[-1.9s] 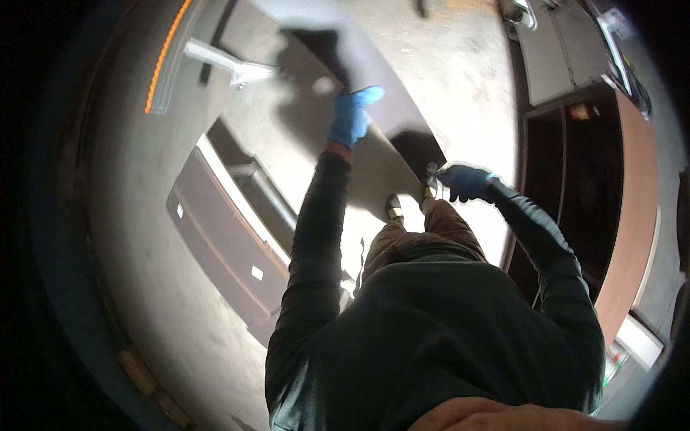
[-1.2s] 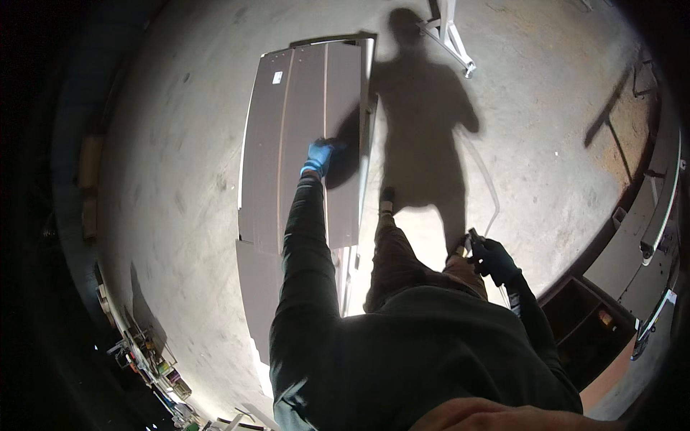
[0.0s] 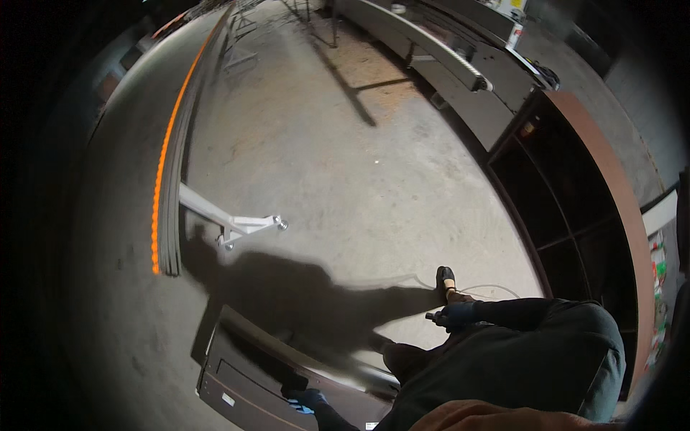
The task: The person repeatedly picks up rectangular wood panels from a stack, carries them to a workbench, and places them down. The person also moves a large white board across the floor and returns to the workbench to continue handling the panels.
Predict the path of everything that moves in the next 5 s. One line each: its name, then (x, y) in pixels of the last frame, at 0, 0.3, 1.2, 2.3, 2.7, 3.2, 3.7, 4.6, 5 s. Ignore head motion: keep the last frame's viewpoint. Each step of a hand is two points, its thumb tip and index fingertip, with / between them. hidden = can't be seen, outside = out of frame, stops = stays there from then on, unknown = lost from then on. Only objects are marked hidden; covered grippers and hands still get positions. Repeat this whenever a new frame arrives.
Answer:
air blow gun with hose: (438, 318) (504, 256) (595, 156) (566, 111) (575, 138) (592, 163) (591, 140) (543, 66) (510, 183)
narrow dark gray wood panel: (296, 383) (312, 376) stops
narrow dark gray wood panel: hidden (557, 92) (557, 92) (557, 92) (557, 110) (577, 131) (582, 122) (526, 110) (453, 191)
left hand: (297, 390)/(284, 392) (393, 278)/(384, 273) (554, 111)/(553, 101) (551, 109)/(543, 101) (549, 103)/(534, 110) (570, 143)/(568, 141) (577, 148)/(575, 144) (517, 140)/(514, 132) (439, 215)/(430, 219)
right hand: (436, 321)/(442, 326) (508, 261)/(504, 266) (592, 154)/(593, 160) (570, 113)/(568, 117) (576, 143)/(576, 141) (594, 164)/(595, 170) (595, 142)/(597, 146) (548, 82)/(546, 83) (514, 186)/(509, 189)

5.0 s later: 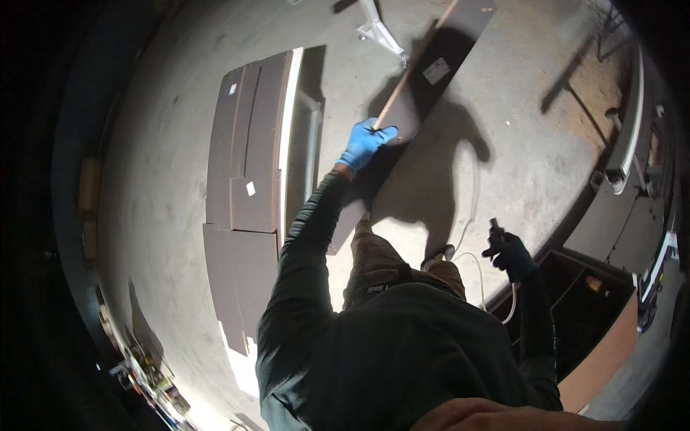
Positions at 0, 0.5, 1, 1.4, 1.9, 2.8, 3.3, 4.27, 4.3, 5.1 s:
air blow gun with hose: (496, 235) (350, 200) (358, 193) (359, 196) (385, 205) (564, 348) (617, 333) (607, 344) (608, 341) (636, 284)
narrow dark gray wood panel: (401, 113) (265, 126) (253, 117) (260, 121) (260, 135) hidden hidden hidden hidden hidden
narrow dark gray wood panel: hidden hidden hidden hidden hidden (652, 289) (652, 289) (613, 340) (612, 338) (617, 318)
left hand: (394, 130)/(391, 130) (264, 133)/(267, 138) (265, 126)/(249, 118) (277, 136)/(263, 124) (290, 139)/(276, 128) (563, 263)/(564, 253) (614, 297)/(630, 292) (573, 356)/(573, 366) (568, 360)/(567, 368) (590, 332)/(583, 337)
right hand: (492, 241)/(489, 238) (342, 208)/(348, 210) (354, 195)/(358, 206) (351, 202)/(360, 210) (369, 212)/(375, 220) (557, 351)/(565, 349) (622, 328)/(614, 337) (608, 346)/(598, 355) (610, 342)/(600, 349) (637, 286)/(631, 293)

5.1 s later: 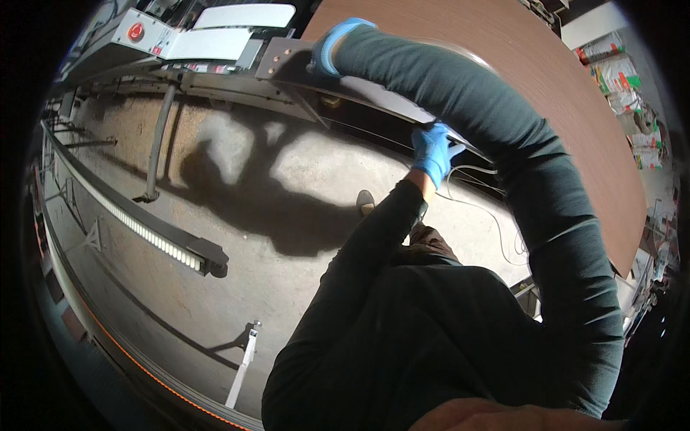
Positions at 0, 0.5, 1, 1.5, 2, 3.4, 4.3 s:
air blow gun with hose: (314, 67) (319, 78) (470, 112) (475, 231) (446, 334) (461, 420) (464, 416)
narrow dark gray wood panel: (399, 102) (394, 107) (471, 158) (418, 359) (456, 424) (489, 405) (495, 406)
left hand: (435, 117)/(445, 113) (435, 118)/(443, 111) (472, 138)/(471, 131) (418, 307)/(419, 301) (451, 422)/(441, 420) (491, 389)/(488, 387) (495, 386)/(492, 382)
right hand: (317, 71)/(335, 62) (318, 80)/(334, 69) (470, 122)/(477, 123) (476, 235)/(478, 234) (459, 337)/(458, 321) (467, 420)/(472, 413) (472, 416)/(477, 407)

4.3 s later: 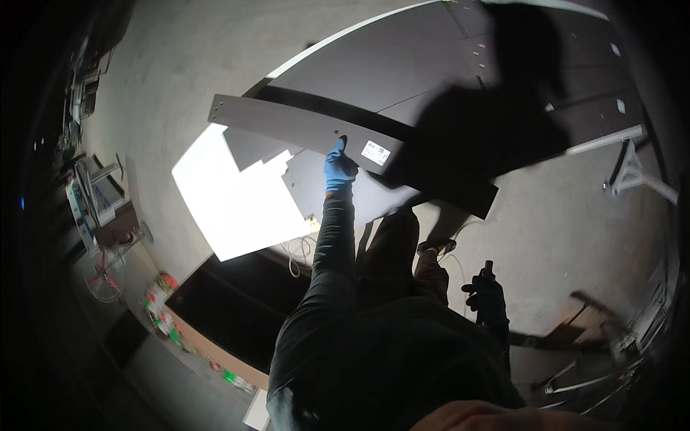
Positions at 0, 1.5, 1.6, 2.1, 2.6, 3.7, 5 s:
air blow gun with hose: (487, 274) (545, 283) (553, 281) (596, 239) (551, 315) (481, 423) (530, 374)
narrow dark gray wood panel: (347, 142) (528, 41) (529, 36) (545, 15) hidden hidden (554, 23)
wide dark gray wood panel with label: hidden hidden hidden hidden (554, 415) outside (626, 366)
left hand: (343, 144)/(344, 138) (544, 54)/(525, 41) (546, 49)/(528, 35) (565, 44)/(556, 34) (611, 224)/(607, 223) (526, 393)/(523, 393) (600, 304)/(600, 302)
right hand: (480, 277)/(474, 280) (542, 285)/(538, 285) (548, 282)/(543, 282) (599, 236)/(589, 238) (556, 311)/(549, 307) (486, 423)/(481, 419) (529, 370)/(526, 369)

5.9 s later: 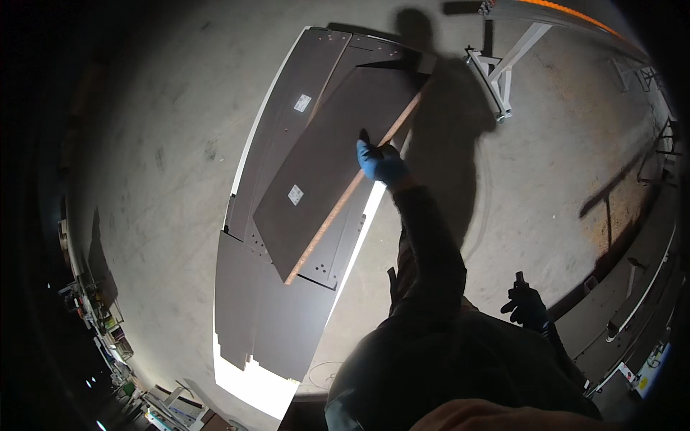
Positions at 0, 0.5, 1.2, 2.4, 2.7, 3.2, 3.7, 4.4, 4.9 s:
air blow gun with hose: (521, 284) (508, 269) (497, 279) (399, 137) (382, 141) (537, 275) (551, 408) outside (595, 406)
wide dark gray wood panel with label: (334, 162) (360, 117) (366, 117) (350, 126) (337, 125) (455, 262) stops
left hand: (385, 141)/(384, 136) (414, 119)/(407, 115) (395, 126)/(408, 124) (311, 209)/(312, 211) (315, 186)/(315, 185) (467, 175)/(464, 152) (593, 371)/(592, 359) (571, 392)/(570, 390) (555, 402)/(558, 399)
right hand: (508, 291)/(506, 293) (503, 270)/(502, 275) (487, 288)/(487, 288) (390, 147)/(393, 142) (378, 152)/(380, 153) (530, 274)/(527, 274) (554, 403)/(548, 402) outside/(524, 430) (596, 405)/(589, 406)

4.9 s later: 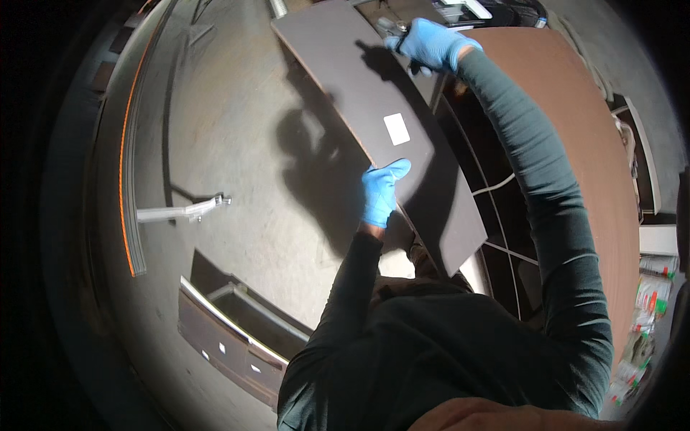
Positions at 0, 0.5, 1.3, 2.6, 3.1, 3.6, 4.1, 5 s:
air blow gun with hose: (397, 40) (449, 221) (356, 317) (369, 323) (510, 196) (564, 166) (576, 62) (527, 96)
medium-width dark gray wood panel with label: (394, 135) (281, 237) (358, 415) (354, 413) hidden hidden hidden hidden
wide dark gray wood panel with drilled holes: hidden hidden hidden hidden outside outside outside (455, 53)
left hand: (402, 170)/(403, 157) (303, 251)/(299, 251) (365, 420)/(362, 417) (327, 370)/(330, 367) (366, 144)/(363, 137) outside outside (418, 159)/(407, 161)
right hand: (385, 43)/(406, 59) (455, 235)/(464, 228) (364, 319)/(367, 319) (376, 331)/(384, 325) (503, 204)/(501, 197) (557, 162)/(552, 167) (568, 59)/(571, 71) (536, 101)/(527, 93)

